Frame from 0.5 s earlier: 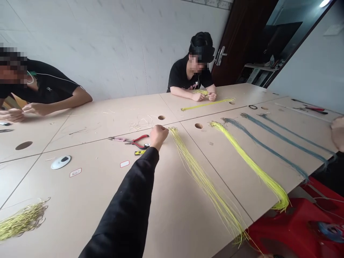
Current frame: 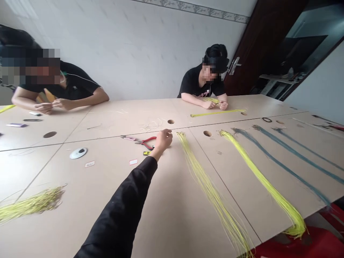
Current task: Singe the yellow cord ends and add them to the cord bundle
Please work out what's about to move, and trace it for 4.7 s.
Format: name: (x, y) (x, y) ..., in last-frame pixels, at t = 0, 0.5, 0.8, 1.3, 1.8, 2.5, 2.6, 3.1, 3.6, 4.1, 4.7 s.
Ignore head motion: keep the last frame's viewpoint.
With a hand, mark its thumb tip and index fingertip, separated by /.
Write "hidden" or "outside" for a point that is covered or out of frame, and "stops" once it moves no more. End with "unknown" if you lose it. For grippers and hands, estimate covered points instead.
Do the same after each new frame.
red lighter: hidden (183, 218) (186, 155) (175, 133) (174, 136) (67, 196) (63, 201) (68, 200) (96, 166) (160, 166) (154, 173)
yellow cord: hidden hidden hidden hidden hidden hidden hidden hidden (64, 198) (80, 198) (81, 191)
left hand: (171, 136)/(173, 132) (111, 169)/(117, 169) (103, 172)/(110, 167) (108, 172)/(116, 168) (111, 174)/(118, 169) unknown

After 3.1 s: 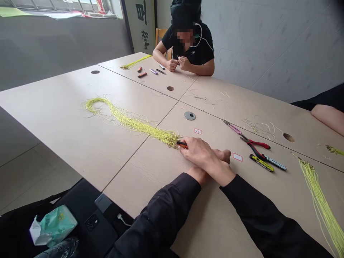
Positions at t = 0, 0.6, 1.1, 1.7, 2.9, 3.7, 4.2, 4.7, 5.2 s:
red lighter: (183, 145) (222, 136) (294, 186) (292, 189) hidden (281, 190) (283, 192) (279, 189) (280, 188)
yellow cord: hidden (185, 143) (186, 148) (209, 149) stops
right hand: (182, 147)/(184, 147) (218, 140)/(225, 144) (277, 179)/(290, 194) (280, 182)/(274, 192) outside (270, 184)/(264, 183) (270, 185)/(265, 183) (268, 184)/(266, 186) (267, 182)/(265, 187)

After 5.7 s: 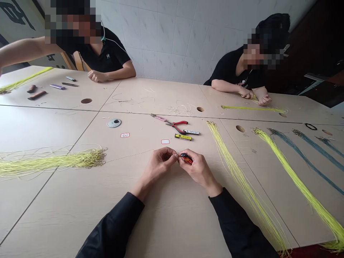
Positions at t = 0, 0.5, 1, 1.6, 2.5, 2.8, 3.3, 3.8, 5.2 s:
red lighter: (187, 158) (187, 159) (184, 159) (186, 158) (184, 159) (186, 158) (228, 184) (300, 234) (210, 125)
yellow cord: (124, 157) (124, 157) (125, 157) (124, 158) (124, 158) (125, 157) (192, 169) (201, 188) (199, 185)
left hand: (178, 154)/(176, 159) (178, 155)/(177, 158) (180, 154)/(178, 159) (180, 155)/(178, 160) (180, 156)/(179, 160) (178, 153)/(175, 157) (166, 145)/(164, 149) (171, 138)/(168, 142) (172, 138)/(170, 142)
right hand: (179, 159)/(179, 161) (179, 159)/(180, 161) (184, 151)/(189, 167) (185, 150)/(188, 165) (185, 151)/(188, 165) (177, 156)/(178, 162) (214, 183)/(213, 195) (274, 206)/(259, 199) (211, 128)/(204, 121)

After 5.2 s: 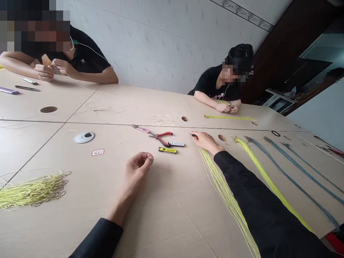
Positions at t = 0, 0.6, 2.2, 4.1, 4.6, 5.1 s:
red lighter: (195, 137) (183, 183) (252, 236) (232, 226) hidden hidden
yellow cord: (185, 213) (199, 225) (213, 182) hidden hidden hidden
left hand: (155, 156)/(153, 160) (168, 161)/(164, 164) (189, 131)/(191, 131) (178, 138)/(182, 136) (189, 134)/(191, 134) (191, 137)/(195, 137)
right hand: (197, 139)/(189, 132) (173, 184)/(170, 185) (238, 225)/(229, 208) (225, 222)/(220, 205) unknown

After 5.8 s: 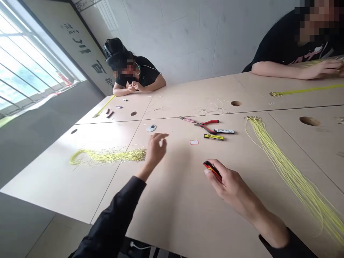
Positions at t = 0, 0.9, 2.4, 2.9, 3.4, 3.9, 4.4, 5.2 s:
left hand: (165, 140)/(170, 136) (141, 143)/(142, 146) (139, 149)/(140, 151) (135, 147)/(135, 150) (137, 147)/(137, 150) (137, 148)/(138, 149) stops
right hand: (207, 170)/(210, 175) (202, 166)/(205, 171) (202, 165)/(204, 170) (202, 164)/(204, 169) (202, 164)/(204, 168) (202, 165)/(203, 167) (202, 164)/(203, 168) (203, 165)/(203, 166)

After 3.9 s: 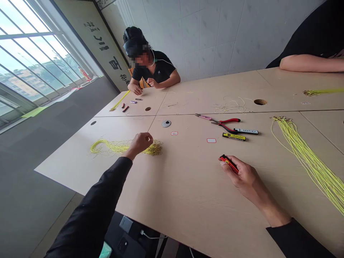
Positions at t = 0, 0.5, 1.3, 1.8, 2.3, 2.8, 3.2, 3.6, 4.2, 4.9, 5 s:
red lighter: (230, 164) (229, 164) (230, 164) (231, 164) (233, 164) (234, 163) (234, 164) (233, 163) (245, 149) (243, 152) (242, 152)
yellow cord: hidden hidden hidden hidden hidden hidden hidden (135, 146) (189, 150) (174, 147) (173, 146)
left hand: (152, 141)/(152, 143) (152, 139)/(152, 140) (153, 140)/(154, 141) (155, 137)/(157, 138) (152, 139)/(155, 137) (153, 140)/(158, 137) (154, 139)/(155, 140) (157, 133)/(158, 135) (224, 147)/(225, 147) (228, 150)/(228, 154) (228, 150)/(228, 154)
right hand: (222, 163)/(221, 165) (221, 162)/(221, 167) (222, 163)/(220, 164) (222, 162)/(222, 165) (223, 162)/(223, 161) (223, 162)/(225, 160) (224, 161)/(225, 161) (223, 161)/(223, 160) (234, 145)/(230, 150) (232, 149)/(231, 153) (233, 150)/(232, 154)

